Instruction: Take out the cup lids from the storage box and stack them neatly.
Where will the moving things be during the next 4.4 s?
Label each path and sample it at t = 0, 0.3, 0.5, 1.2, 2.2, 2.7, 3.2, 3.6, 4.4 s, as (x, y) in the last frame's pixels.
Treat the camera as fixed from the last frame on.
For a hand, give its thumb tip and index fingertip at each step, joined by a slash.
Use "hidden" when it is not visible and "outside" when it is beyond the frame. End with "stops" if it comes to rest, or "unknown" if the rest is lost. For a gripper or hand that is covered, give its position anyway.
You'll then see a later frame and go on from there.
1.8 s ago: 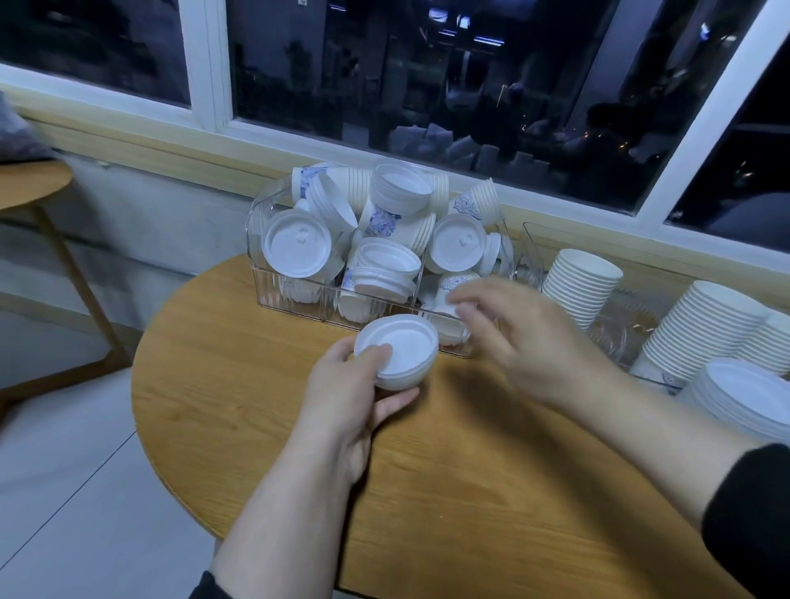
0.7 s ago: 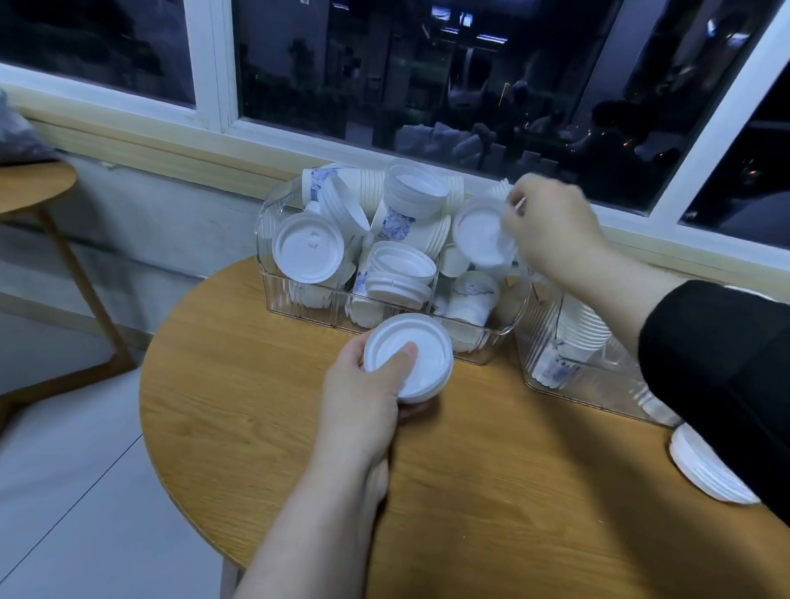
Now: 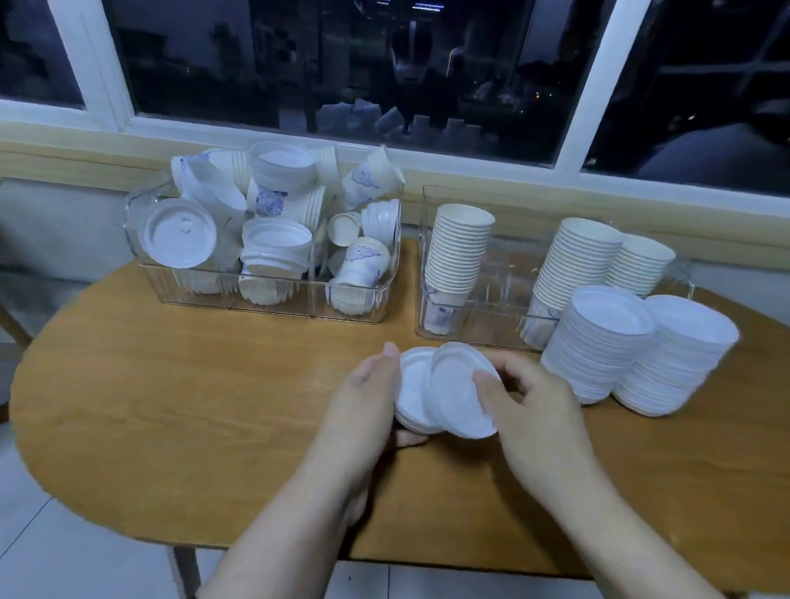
short stack of white lids: (413, 393) (470, 412) (484, 411) (505, 417) (528, 395) stops
few white plastic lids: (464, 390) (492, 396) (498, 395) (514, 404) (531, 377) stops
short stack of blue-patterned paper cups: (360, 268) (360, 268) (360, 268) (360, 268) (360, 268) (360, 268) (358, 270) (360, 269) (297, 298)
left hand: (398, 343)/(430, 360) (487, 364)/(481, 365) (475, 375)/(481, 359) (508, 402)/(512, 377) (499, 354)/(491, 339) (345, 326)/(349, 317) (319, 310)/(320, 300) (304, 306)/(306, 295) (320, 319)/(278, 272)
right hand: (479, 373)/(459, 364) (508, 376)/(489, 361) (519, 372)/(500, 356) (534, 393)/(522, 376) (600, 394)/(585, 385) (417, 316)/(401, 293) (361, 245)/(360, 249) (357, 240)/(359, 242) (357, 171)/(356, 170)

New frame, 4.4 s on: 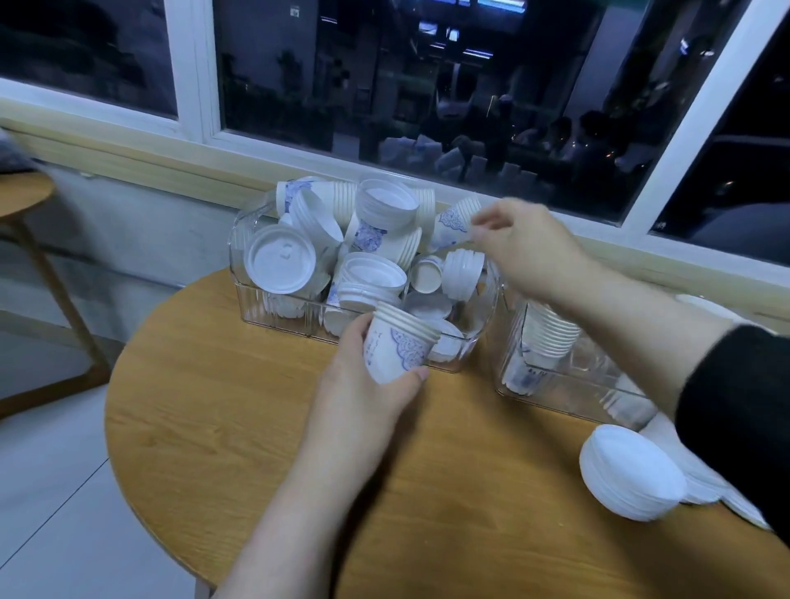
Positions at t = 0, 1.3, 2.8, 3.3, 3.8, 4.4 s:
short stack of blue-patterned paper cups: (397, 345) (416, 346) hidden hidden hidden hidden
stack of blue-patterned paper cups: (458, 221) (472, 250) (546, 254) hidden hidden hidden
small stack of white lids: (462, 274) (462, 274) (462, 274) (462, 274) (462, 274) (455, 306)
left hand: (425, 373)/(390, 319) (443, 374)/(408, 311) (486, 374)/(490, 347) (475, 363)/(480, 337) (414, 365)/(415, 339) (407, 350)/(403, 325)
right hand: (474, 223)/(468, 220) (496, 234)/(493, 216) (565, 258)/(590, 264) (591, 236)/(574, 241) (460, 275)/(458, 268) (442, 322)/(451, 268)

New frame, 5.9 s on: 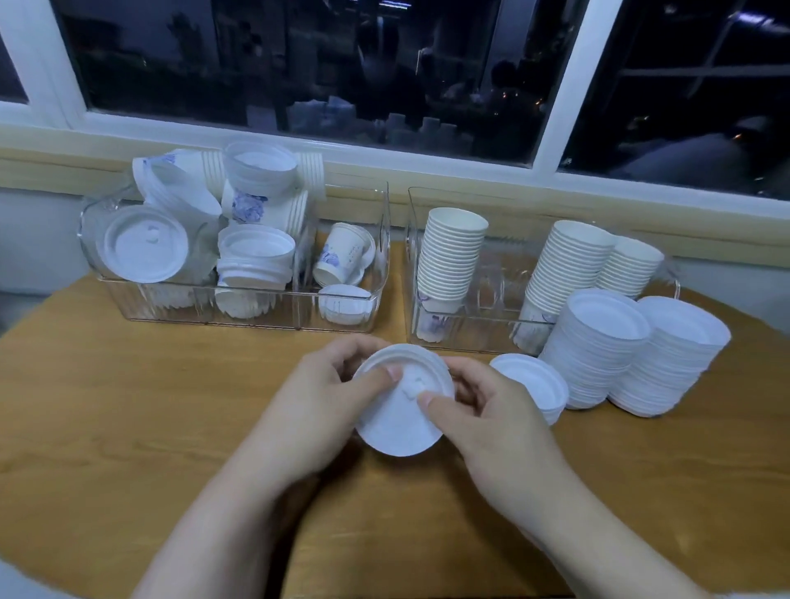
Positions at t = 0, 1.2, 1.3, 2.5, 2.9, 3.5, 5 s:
small stack of white lids: (402, 399) (520, 366) (529, 365) (541, 360) stops
small blue-patterned paper cups: (342, 253) (342, 253) (342, 253) (342, 253) (336, 250) (350, 208) hidden
left hand: (404, 369)/(405, 360) (522, 323)/(527, 323) (555, 368)/(547, 358) (329, 347)/(330, 339) (297, 335)/(301, 325) (327, 328)/(333, 315) (295, 325)/(297, 311)
right hand: (424, 395)/(414, 368) (576, 422)/(571, 408) (575, 424)/(554, 390) (384, 314)/(372, 306) (336, 234)/(337, 230) (356, 191)/(361, 194) (348, 285)/(348, 269)

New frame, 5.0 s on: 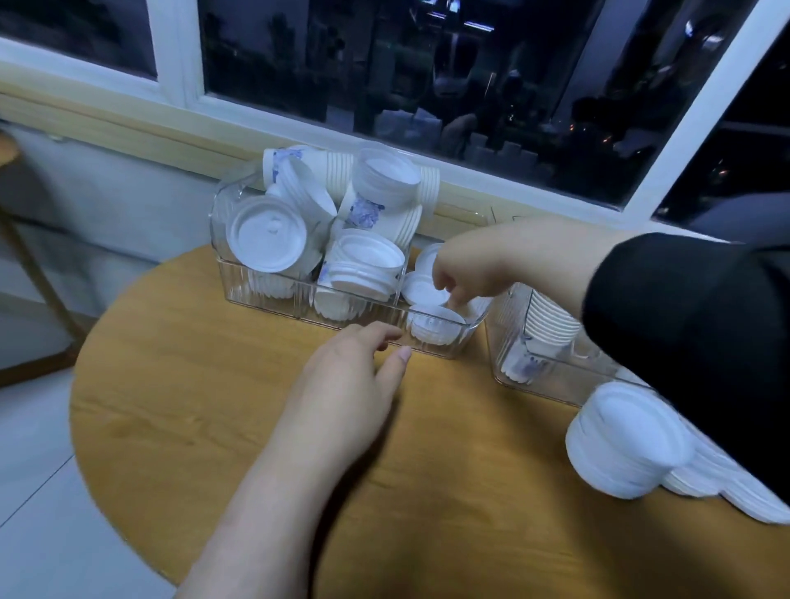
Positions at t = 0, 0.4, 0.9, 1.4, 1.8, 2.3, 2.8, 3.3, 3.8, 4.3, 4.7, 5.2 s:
thin bunch of white lids: (436, 324) (438, 330) (440, 316) (449, 258) (417, 316) (372, 343) (374, 342) (369, 339) (371, 335) (397, 345) (477, 451) (588, 511)
small bunch of white lids: (423, 289) (423, 289) (423, 289) (423, 289) (423, 289) (423, 289) (421, 281) (423, 277) (414, 289) (466, 226) outside outside
left hand: (404, 344)/(402, 328) (405, 339)/(404, 322) (393, 335)/(390, 320) (390, 317)/(392, 315) (393, 322)/(400, 330) (347, 344)/(351, 342) (350, 343)/(356, 342) (345, 338)/(350, 339) (348, 331)/(351, 336) (367, 344)/(377, 348) (456, 401)/(480, 404) (573, 490)/(577, 437)
right hand: (446, 308)/(444, 290) (428, 319)/(435, 296) (441, 295)/(447, 286) (461, 236)/(467, 237) (423, 290)/(433, 292) (433, 306)/(431, 283) (439, 265)/(448, 259) (440, 263)/(445, 256) (447, 272)/(459, 279) (506, 218)/(513, 228) (561, 407)/(564, 419) (610, 487)/(637, 467)

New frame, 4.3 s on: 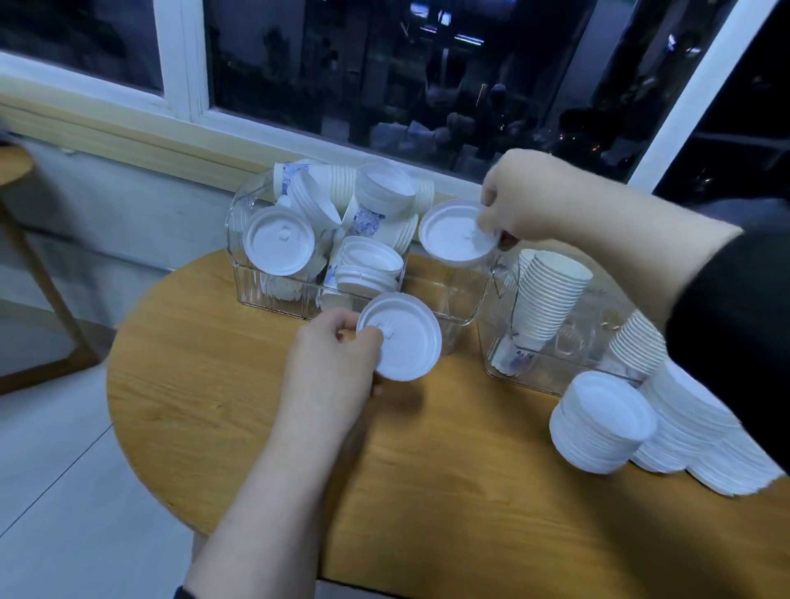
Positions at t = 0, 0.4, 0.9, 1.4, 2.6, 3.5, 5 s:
thin bunch of white lids: (400, 336) (469, 424) (562, 473) (544, 488) (584, 380) (649, 399) hidden
small bunch of white lids: (458, 232) (542, 404) (614, 479) (599, 497) (665, 389) (745, 407) (685, 393)
left hand: (373, 335)/(382, 338) (452, 383)/(472, 386) (552, 457)/(556, 413) (544, 442)/(555, 436) (571, 369)/(592, 356) (671, 411)/(647, 389) (421, 334)/(416, 319)
right hand: (493, 225)/(500, 234) (541, 386)/(543, 395) (584, 453)/(605, 435) (556, 505)/(556, 435) (690, 483)/(679, 468) (653, 488)/(655, 428) (543, 375)/(534, 358)

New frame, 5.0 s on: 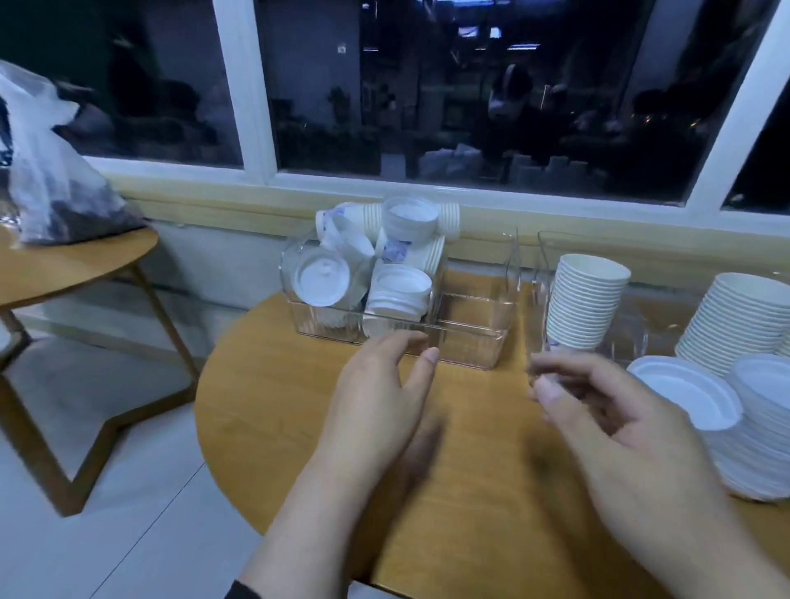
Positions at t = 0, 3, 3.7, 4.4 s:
thick stack of white lids: (410, 217) (711, 343) (673, 389) (645, 384)
left hand: (432, 350)/(430, 335) (578, 340)/(613, 352) (689, 484)/(658, 377) (651, 464)/(628, 373)
right hand: (529, 381)/(523, 365) (684, 376)/(691, 280) (651, 411)/(637, 326) (627, 425)/(609, 342)

